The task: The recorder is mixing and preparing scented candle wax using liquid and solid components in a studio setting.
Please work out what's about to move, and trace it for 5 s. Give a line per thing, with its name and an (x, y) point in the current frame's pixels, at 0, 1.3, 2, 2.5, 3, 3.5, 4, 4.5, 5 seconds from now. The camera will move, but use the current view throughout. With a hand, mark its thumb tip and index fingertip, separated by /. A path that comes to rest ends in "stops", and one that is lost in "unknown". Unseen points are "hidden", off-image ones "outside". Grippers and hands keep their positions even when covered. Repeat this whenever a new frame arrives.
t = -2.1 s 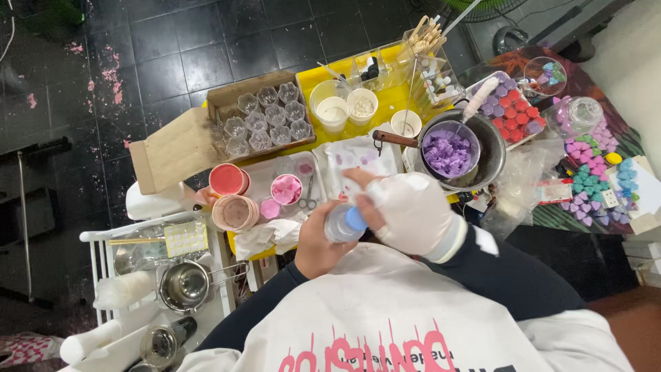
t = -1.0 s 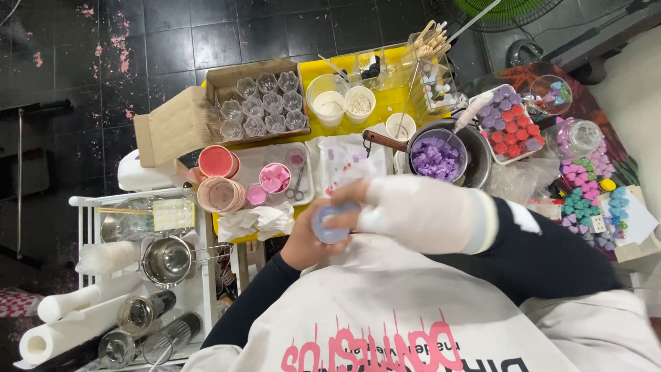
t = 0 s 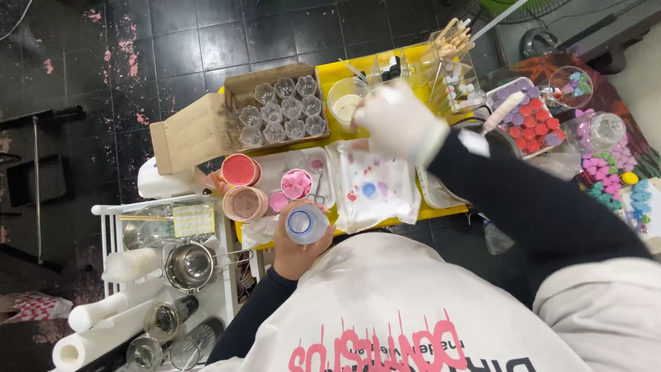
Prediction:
clear plastic bottle: (306, 224) (313, 221) (321, 193) (328, 143) (331, 137) (331, 131) (333, 123) (311, 124) (290, 111)
white paper cup: (347, 107) (348, 100) (354, 94) (416, 111) (434, 126) (436, 129) (436, 132) stops
left hand: (332, 231)/(309, 205) (339, 225)/(314, 202) (341, 201)/(317, 178) (335, 167)/(317, 137) (333, 167)/(317, 143) (325, 153)/(315, 140) (324, 140)/(317, 128) (325, 121)/(323, 114) (328, 99)/(326, 99)
right hand: (352, 151)/(360, 131) (362, 138)/(366, 119) (354, 107)/(366, 93) (424, 122)/(432, 117) (447, 129)/(453, 131) (448, 133)/(455, 132) (446, 139)/(454, 139) (445, 142)/(453, 142) (445, 145)/(452, 144)

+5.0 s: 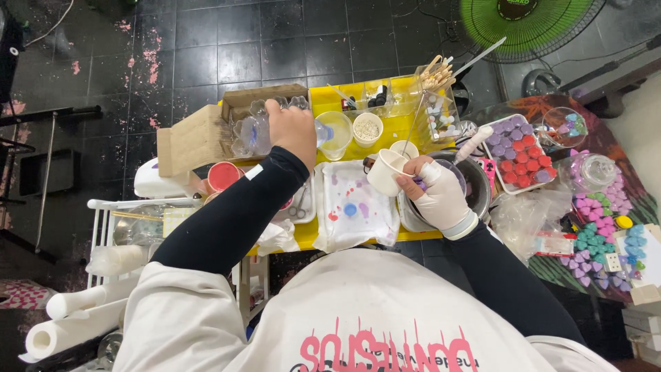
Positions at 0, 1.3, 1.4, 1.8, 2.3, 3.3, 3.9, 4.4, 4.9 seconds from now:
clear plastic bottle: (263, 133) (302, 143) (291, 149) (279, 208) (284, 214) (311, 229) (317, 231) (304, 257) (320, 237)
blue bottle cap: (350, 209) (350, 209) (350, 209) (350, 209) (348, 209) (341, 209) (342, 211) (341, 233) (348, 219)
white paper cup: (388, 172) (373, 128) (353, 123) (329, 138) stops
left hand: (300, 125)/(299, 125) (299, 175)/(284, 152) (305, 185)/(281, 159) (309, 227)/(275, 194) (312, 234)/(285, 200) (316, 255)/(308, 218) (318, 254)/(309, 214) (308, 281)/(320, 239) (311, 255)/(316, 218)
right hand: (398, 179)/(406, 179) (380, 145)/(389, 139) (360, 143)/(369, 134) (342, 153)/(335, 136) (347, 222)/(340, 207) (345, 213)/(349, 206) (349, 210)/(346, 204) (354, 237)/(336, 227) (351, 221)/(348, 210)

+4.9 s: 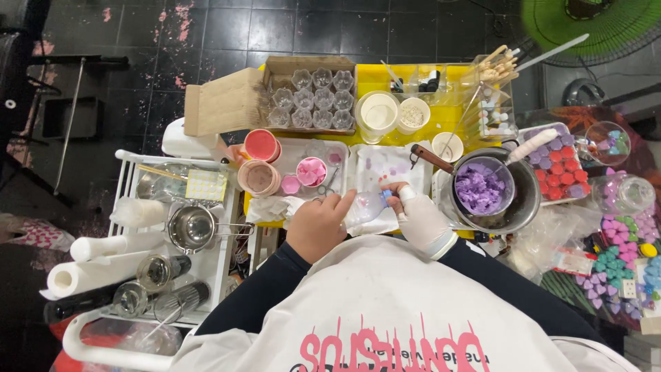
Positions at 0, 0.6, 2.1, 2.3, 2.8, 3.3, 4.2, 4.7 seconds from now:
clear plastic bottle: (362, 209) (362, 215) hidden hidden (189, 280) stops
blue bottle cap: (387, 196) hidden hidden hidden (175, 289) stops
small mold of pink wax: (290, 184) (290, 184) (290, 184) (290, 184) (290, 184) (297, 188) (311, 196) (283, 84)
left hand: (341, 228)/(352, 191) (336, 237)/(349, 201) (194, 278)/(170, 269) (193, 272)/(169, 262) (286, 210)/(282, 197) (307, 195)/(292, 178) (318, 205)/(295, 190) (292, 88)/(271, 77)
right hand: (387, 199)/(384, 188) (378, 208)/(383, 206) (327, 239)/(323, 229) (326, 239)/(322, 228) (358, 246)/(356, 237) (403, 249)/(400, 242) (410, 236)/(408, 229) (414, 237)/(410, 229)

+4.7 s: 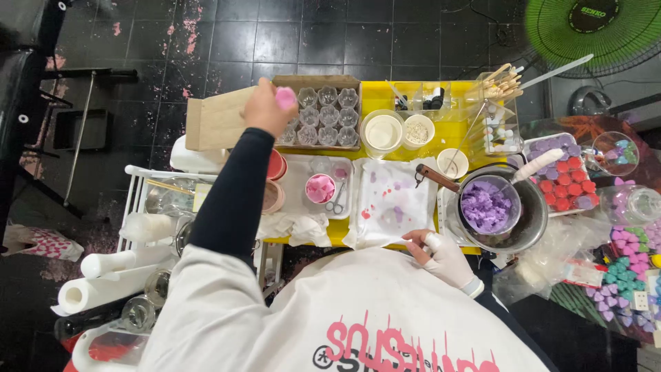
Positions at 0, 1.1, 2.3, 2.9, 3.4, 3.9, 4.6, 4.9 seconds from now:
white-handled stirring utensil: (536, 164) (536, 164) (589, 206) (564, 195) (554, 191) (566, 204) (557, 199) (530, 221)
small wooden-handled pot of purple wax: (489, 206) (489, 206) (511, 196) stops
left hand: (293, 102)/(273, 91) (338, 131)/(324, 108) (472, 183)/(469, 177) stops
right hand: (409, 247)/(406, 239) (455, 247)/(457, 247) (562, 206)/(577, 198) (540, 194)/(552, 188) (532, 191)/(537, 186) (544, 192)/(556, 195) (538, 186)/(543, 187) (512, 217)/(521, 216)

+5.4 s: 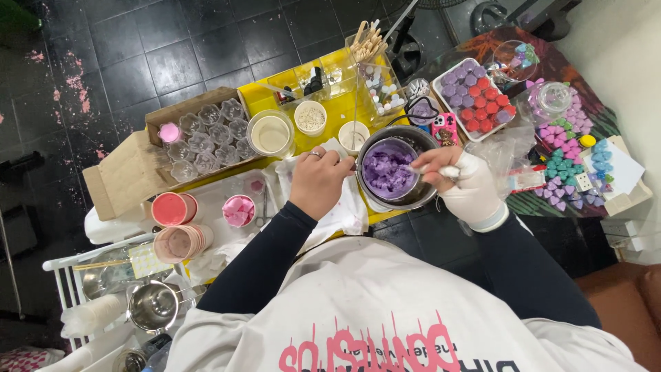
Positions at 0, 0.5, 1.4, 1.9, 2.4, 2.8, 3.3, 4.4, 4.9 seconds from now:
white-handled stirring utensil: (439, 170) (428, 167) (445, 151) (442, 147) (425, 197) (431, 173) (426, 193) (446, 154) (435, 155)
right hand: (425, 177)/(429, 170) (410, 168)/(419, 162) (428, 151)/(438, 149) (438, 126)/(444, 137) (407, 196)/(417, 187) (414, 174)/(422, 168) (415, 204)/(425, 195) (442, 170)/(440, 163) (416, 153)/(431, 144)

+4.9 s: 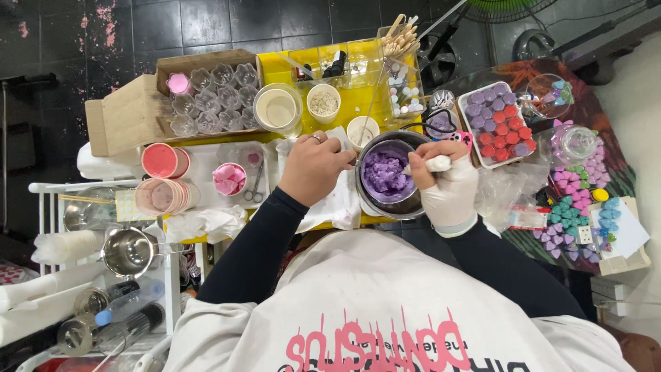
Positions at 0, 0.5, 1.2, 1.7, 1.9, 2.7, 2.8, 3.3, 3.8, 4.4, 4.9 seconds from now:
white-handled stirring utensil: (431, 165) (393, 199) (423, 177) (400, 204) (416, 201) (439, 175) (436, 170) (431, 177) (430, 151) (423, 157) (415, 157)
left hand: (351, 167)/(350, 160) (345, 166)/(348, 161) (343, 167)/(347, 160) (345, 166)/(348, 160) (346, 167)/(348, 161) (346, 167)/(350, 160) (346, 167)/(350, 160) (345, 166)/(349, 160) (346, 168)/(347, 162) (345, 166)/(348, 160) (350, 171)/(336, 162)
right hand: (412, 159)/(429, 154) (375, 200)/(384, 201) (404, 182)/(417, 175) (382, 199)/(395, 198) (398, 201)/(410, 199) (425, 194)/(435, 184) (421, 188)/(432, 179) (410, 187)/(417, 174) (413, 156)/(425, 142) (405, 161)/(415, 155) (399, 164)/(409, 154)

